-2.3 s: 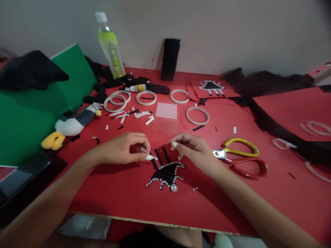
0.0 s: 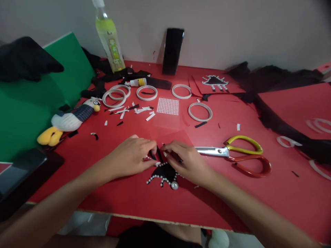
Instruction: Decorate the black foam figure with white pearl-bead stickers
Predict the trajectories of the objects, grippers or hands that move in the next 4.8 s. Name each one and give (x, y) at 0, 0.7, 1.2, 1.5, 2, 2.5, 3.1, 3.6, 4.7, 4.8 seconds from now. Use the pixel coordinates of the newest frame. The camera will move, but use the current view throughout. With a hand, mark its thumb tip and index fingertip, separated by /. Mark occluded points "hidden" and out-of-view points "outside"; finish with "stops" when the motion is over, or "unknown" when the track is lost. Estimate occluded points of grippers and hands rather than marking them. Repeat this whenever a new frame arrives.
strip of white pearl beads: (152, 159) (152, 152) (153, 151) (152, 150) (152, 148) (152, 151) (153, 152) stops
left hand: (157, 162)/(154, 155) (159, 156)/(156, 142) (161, 154)/(158, 139) (160, 156)/(157, 139) (159, 160)/(159, 140) (149, 143)/(157, 139) (147, 143)/(156, 143) (146, 146)/(154, 146) (147, 145)/(153, 144) (147, 145)/(152, 144)
right hand: (168, 154)/(163, 154) (165, 161)/(159, 161) (166, 159)/(159, 159) (165, 159)/(157, 157) (166, 159)/(155, 154) (166, 160)/(154, 153) (166, 159)/(154, 153) (167, 159)/(154, 153) (163, 160)/(153, 149) (161, 161)/(154, 150)

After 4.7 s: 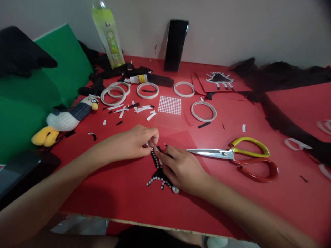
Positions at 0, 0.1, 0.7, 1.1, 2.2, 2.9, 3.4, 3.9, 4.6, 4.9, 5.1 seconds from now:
black foam figure with pearl edging: (165, 176) (165, 176) (165, 174) (165, 173) (165, 173) (165, 172) (166, 174) (165, 177) (163, 176) (166, 183) (166, 183)
left hand: (147, 146)/(153, 146) (147, 147)/(153, 146) (146, 146)/(152, 145) (147, 147)/(153, 150) (144, 142)/(152, 149) (147, 139)/(152, 142) (134, 119)/(138, 122) (145, 125)/(150, 128) (129, 165)/(140, 161) (145, 170)/(150, 160) (151, 173)/(154, 159)
right hand: (164, 163)/(154, 151) (162, 164)/(154, 152) (159, 166)/(152, 155) (157, 168)/(153, 160) (158, 168)/(154, 161) (158, 167)/(153, 159) (158, 169)/(153, 162) (159, 163)/(150, 148) (158, 157)/(150, 144) (156, 170)/(154, 167) (158, 168)/(162, 172)

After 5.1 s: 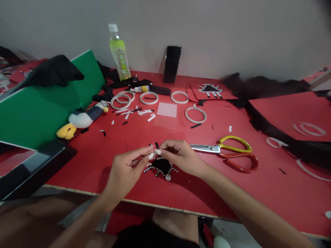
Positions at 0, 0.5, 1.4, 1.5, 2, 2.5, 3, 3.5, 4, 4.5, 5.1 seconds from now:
left hand: (150, 156)/(153, 147) (139, 158)/(145, 153) (147, 175)/(151, 166) (147, 177)/(151, 168) (146, 177)/(151, 169) (150, 173)/(155, 161) (151, 172)/(157, 160) (151, 170)/(156, 161) (153, 171)/(156, 161) (158, 169)/(155, 166) (158, 170)/(155, 167)
right hand: (156, 151)/(159, 157) (155, 158)/(156, 162) (154, 156)/(155, 161) (154, 156)/(155, 160) (156, 154)/(161, 156) (162, 146)/(163, 149) stops

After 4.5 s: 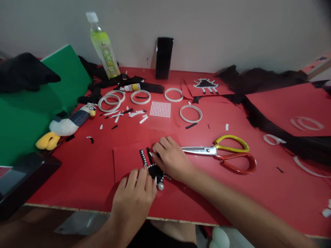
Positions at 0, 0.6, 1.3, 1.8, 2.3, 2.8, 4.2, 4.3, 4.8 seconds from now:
black foam figure with pearl edging: (156, 172) (155, 172) (155, 172) (155, 172) (155, 172) (155, 172) (146, 177) (148, 180) (148, 175)
red paper backing sheet: (151, 172) (151, 171) (152, 171) (152, 171) (152, 171) (152, 171) (141, 185) (142, 186) (135, 189)
sheet of pearl-bead stickers: (160, 110) (160, 110) (161, 109) (166, 116) (168, 118) (165, 121) (163, 113) stops
strip of white pearl beads: hidden hidden hidden hidden hidden hidden (136, 150) (136, 152) (125, 161)
left hand: (150, 178)/(148, 175) (151, 178)/(148, 174) (171, 124)/(170, 116) (165, 118)/(167, 117) (171, 119)/(174, 115) (167, 118)/(169, 120) (142, 142)/(144, 148) (138, 146)/(140, 150) (133, 162)/(136, 159)
right hand: (152, 152)/(154, 153) (152, 152)/(154, 153) (179, 129)/(177, 129) (170, 124)/(172, 119) (167, 126)/(172, 111) (167, 128)/(172, 106) (145, 178)/(143, 168) (146, 178)/(138, 171) (147, 180)/(144, 156)

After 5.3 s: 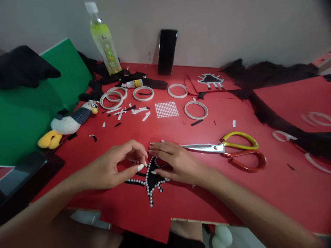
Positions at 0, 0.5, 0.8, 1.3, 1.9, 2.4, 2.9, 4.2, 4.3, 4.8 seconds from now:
black foam figure with pearl edging: (154, 174) (155, 175) (154, 176) (154, 176) (155, 176) (156, 178) (155, 176) (160, 171) stops
red paper backing sheet: (141, 186) (142, 186) (141, 186) (141, 186) (141, 187) (143, 189) (143, 189) (153, 182) stops
strip of white pearl beads: (136, 162) (141, 162) (142, 163) (144, 163) (146, 163) (153, 168) (153, 165) (149, 160) stops
left hand: (141, 166)/(145, 160) (144, 163)/(145, 163) (143, 164)/(146, 164) (142, 165)/(149, 165) (137, 165)/(153, 156) (150, 171)/(158, 166) (144, 165)/(156, 163) (142, 169)/(148, 167) stops
right hand: (154, 172)/(149, 154) (155, 171)/(149, 155) (154, 171)/(149, 155) (155, 172)/(150, 155) (155, 172)/(149, 154) (155, 168)/(151, 157) (158, 160)/(151, 152) (162, 160)/(152, 159) stops

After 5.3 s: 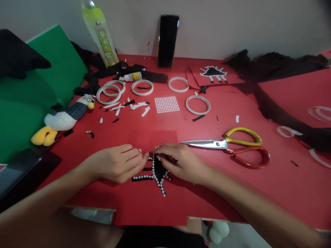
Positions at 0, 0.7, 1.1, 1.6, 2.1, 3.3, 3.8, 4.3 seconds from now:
black foam figure with pearl edging: (160, 168) (156, 168) (155, 168) (157, 168) (157, 161) stops
red paper backing sheet: (152, 180) (150, 181) (148, 181) (149, 181) (154, 174) (157, 175) stops
strip of white pearl beads: (148, 158) (141, 159) (138, 159) (140, 159) (135, 158) stops
left hand: (138, 164)/(146, 160) (125, 159)/(136, 155) (118, 164)/(130, 161) (119, 171)/(131, 164) (121, 165)/(129, 160) (123, 160)/(131, 161) (130, 160)/(136, 159) (128, 163)/(130, 163)
right hand: (161, 158)/(150, 157) (153, 168)/(150, 160) (153, 166)/(149, 159) (154, 162)/(148, 156) (140, 154)/(134, 156) (143, 157)/(139, 158) stops

